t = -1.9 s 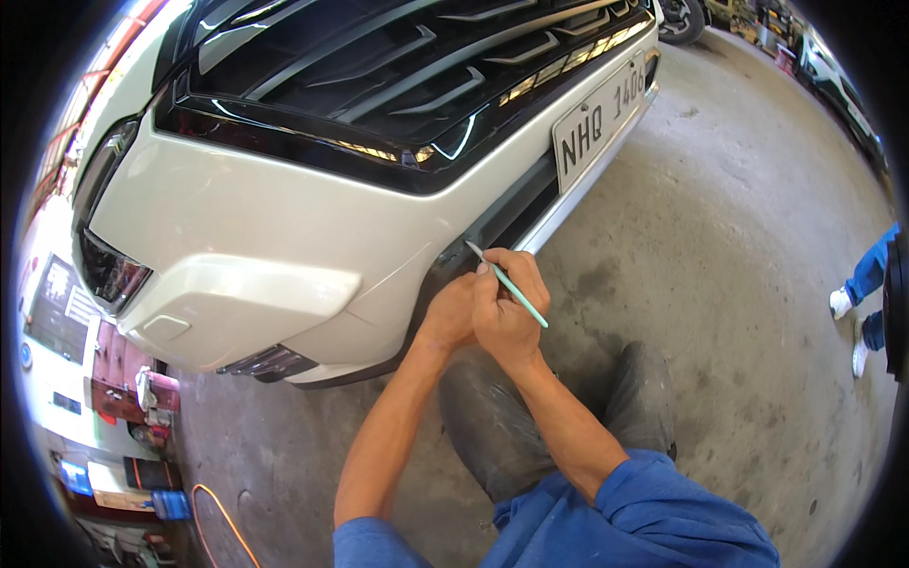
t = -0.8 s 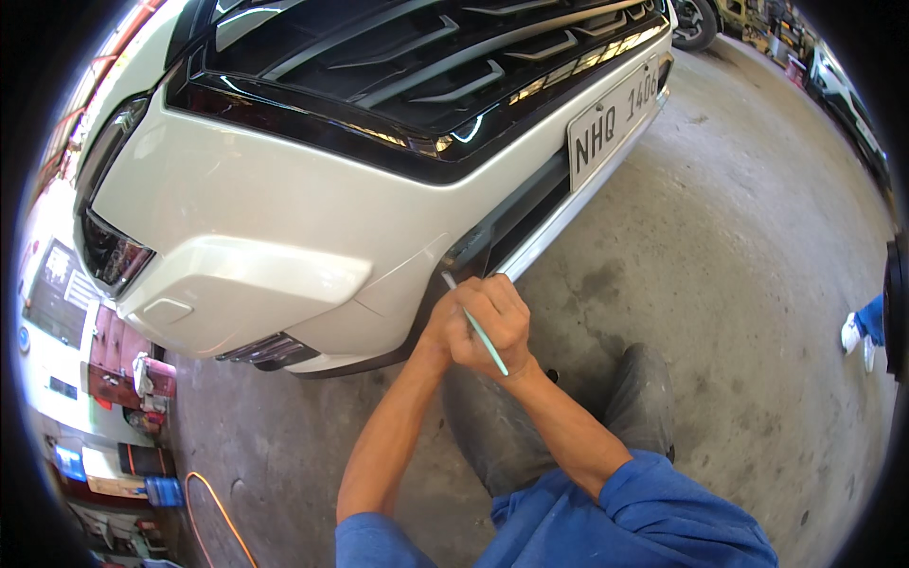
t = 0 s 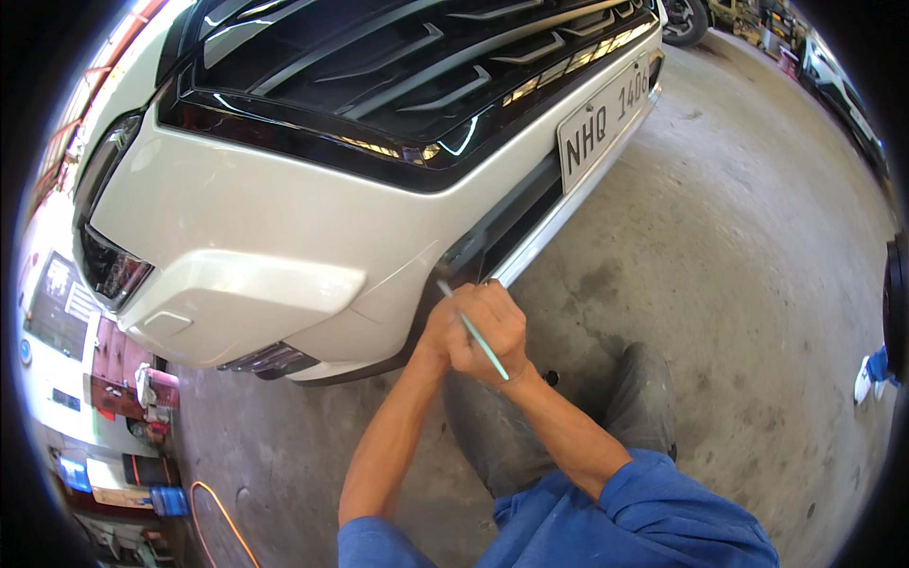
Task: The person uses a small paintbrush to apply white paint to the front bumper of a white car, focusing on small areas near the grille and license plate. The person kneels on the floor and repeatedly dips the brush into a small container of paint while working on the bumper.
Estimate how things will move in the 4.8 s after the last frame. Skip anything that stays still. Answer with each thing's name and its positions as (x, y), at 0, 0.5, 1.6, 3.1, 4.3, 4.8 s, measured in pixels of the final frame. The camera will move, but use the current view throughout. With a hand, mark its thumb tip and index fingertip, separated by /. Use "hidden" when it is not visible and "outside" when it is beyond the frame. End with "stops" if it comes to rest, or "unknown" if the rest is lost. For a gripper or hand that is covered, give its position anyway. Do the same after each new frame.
small mint-green paintbrush: (473, 329) (500, 306) (511, 297) (533, 262) (573, 398) (567, 399)
right hand: (462, 313)/(459, 301) (480, 290)/(481, 276) (484, 282)/(485, 276) (511, 246)/(508, 245) (568, 393)/(566, 390) (563, 395)/(561, 392)

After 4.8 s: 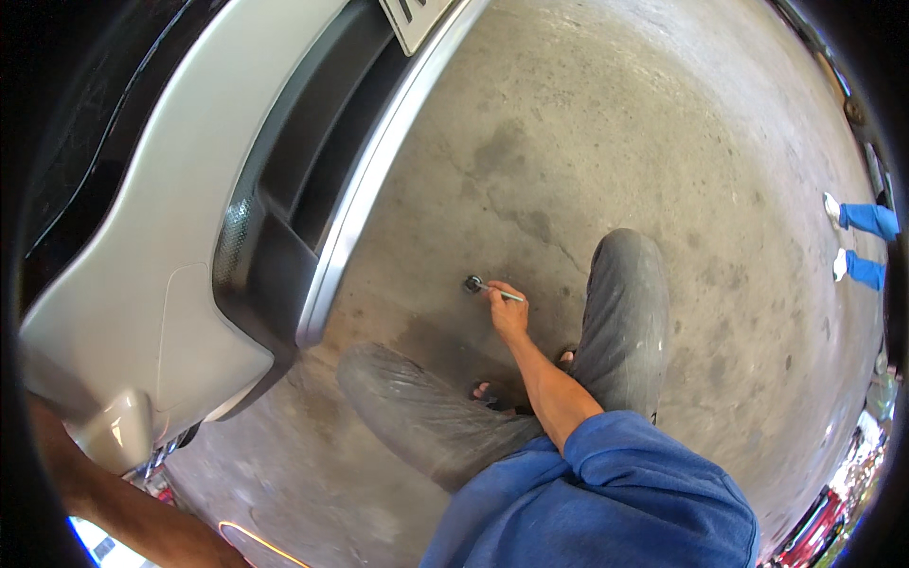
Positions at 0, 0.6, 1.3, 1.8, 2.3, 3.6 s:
small mint-green paintbrush: (498, 293) (496, 286) (483, 226) (613, 157) (585, 174) (402, 223)
right hand: (493, 291)/(489, 286) (488, 281)/(485, 277) (482, 236)/(476, 225) (604, 157)/(602, 150) (559, 154)/(552, 151) (360, 206)/(356, 182)

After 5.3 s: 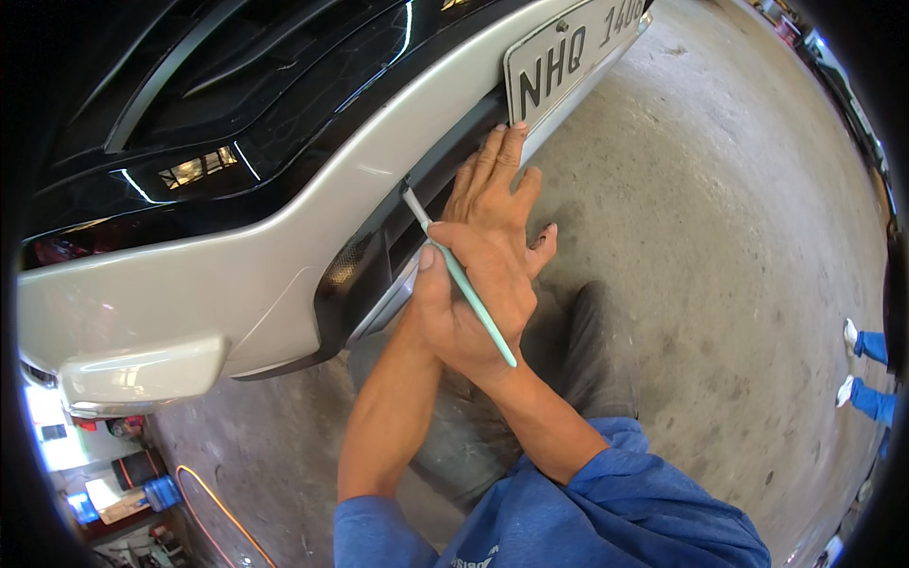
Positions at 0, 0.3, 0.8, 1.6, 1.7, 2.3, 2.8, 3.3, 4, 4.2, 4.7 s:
small mint-green paintbrush: (460, 275) (466, 263) (466, 265) (451, 288) (456, 291) (474, 273) (470, 275) (448, 291) (451, 286) (441, 293) (441, 292)
right hand: (432, 245)/(438, 223) (437, 236)/(446, 216) (439, 238)/(445, 219) (426, 264)/(421, 245) (426, 269)/(419, 251) (439, 265)/(434, 244) (431, 267)/(425, 250) (413, 282)/(406, 269) (414, 276)/(407, 262) (405, 283)/(399, 270) (403, 280)/(398, 267)

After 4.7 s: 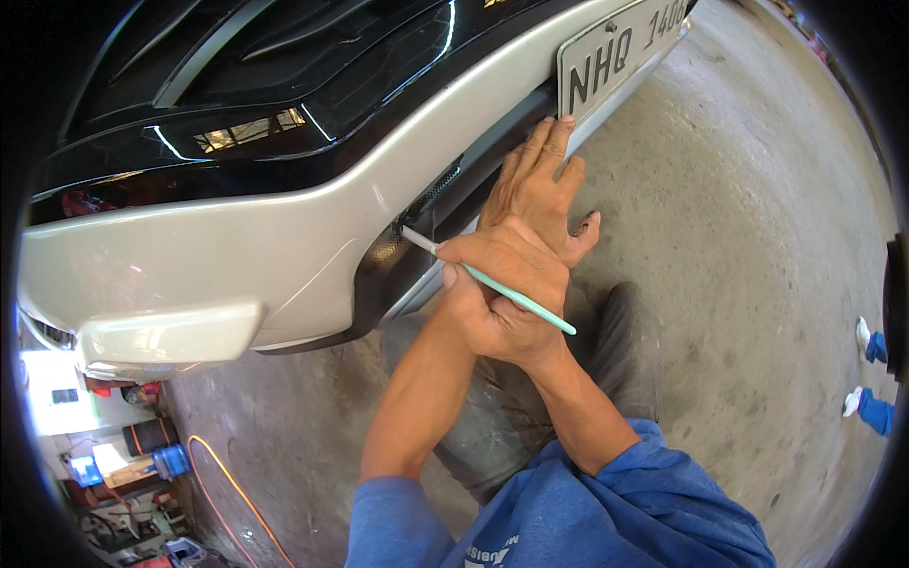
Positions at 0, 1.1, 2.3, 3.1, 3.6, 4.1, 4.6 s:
small mint-green paintbrush: (487, 280) (492, 273) (500, 264) (508, 259) (512, 255) (522, 253) (533, 241)
right hand: (449, 266)/(447, 252) (457, 260)/(453, 245) (467, 252)/(462, 234) (476, 244)/(470, 227) (481, 242)/(475, 224) (491, 238)/(487, 221) (501, 219)/(504, 203)

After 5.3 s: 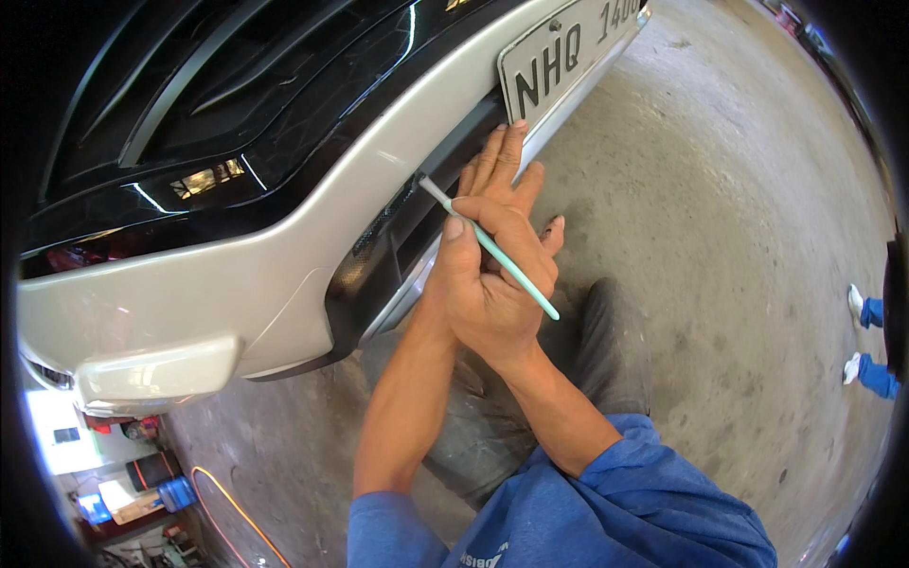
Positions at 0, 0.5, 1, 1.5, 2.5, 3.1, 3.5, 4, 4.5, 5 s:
small mint-green paintbrush: (490, 246) (487, 248) (485, 250) (481, 253) (474, 263) (469, 270) (464, 272) (459, 278) (455, 283) (449, 292)
right hand: (455, 225)/(457, 207) (454, 228)/(455, 209) (452, 231)/(451, 210) (449, 232)/(448, 214) (441, 242)/(440, 225) (434, 247)/(432, 231) (430, 253)/(427, 241) (424, 262)/(421, 247) (418, 267)/(416, 252) (412, 274)/(410, 259)

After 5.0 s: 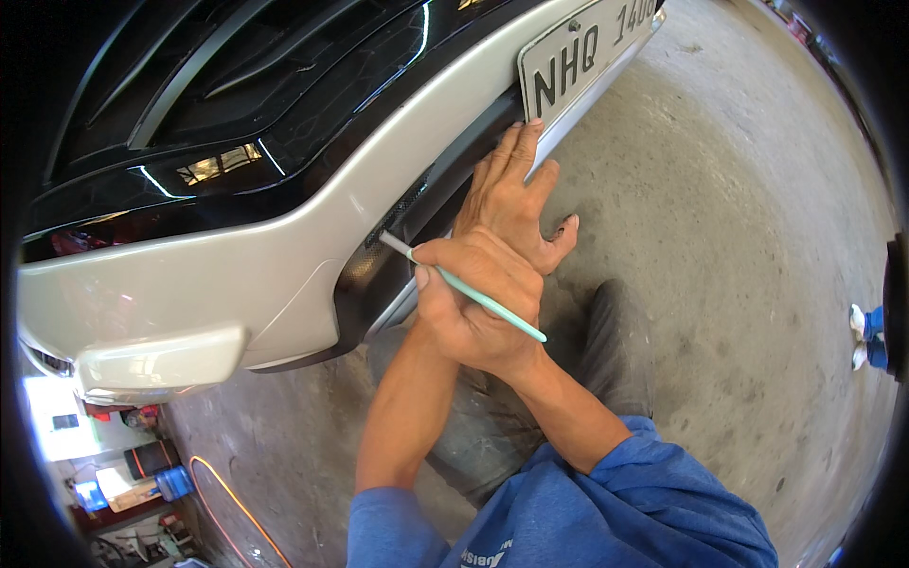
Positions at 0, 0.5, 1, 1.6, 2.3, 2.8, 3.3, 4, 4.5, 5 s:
small mint-green paintbrush: (462, 287) (454, 292) (445, 299) (491, 271) (463, 285) (478, 280) (506, 259) (653, 250) (536, 341) (533, 342)
right hand: (424, 268)/(424, 253) (416, 276)/(413, 264) (409, 288)/(403, 274) (454, 263)/(450, 246) (428, 279)/(423, 262) (451, 266)/(443, 251) (478, 246)/(473, 225) (636, 252)/(631, 241) (535, 342)/(532, 334) (530, 347)/(526, 337)

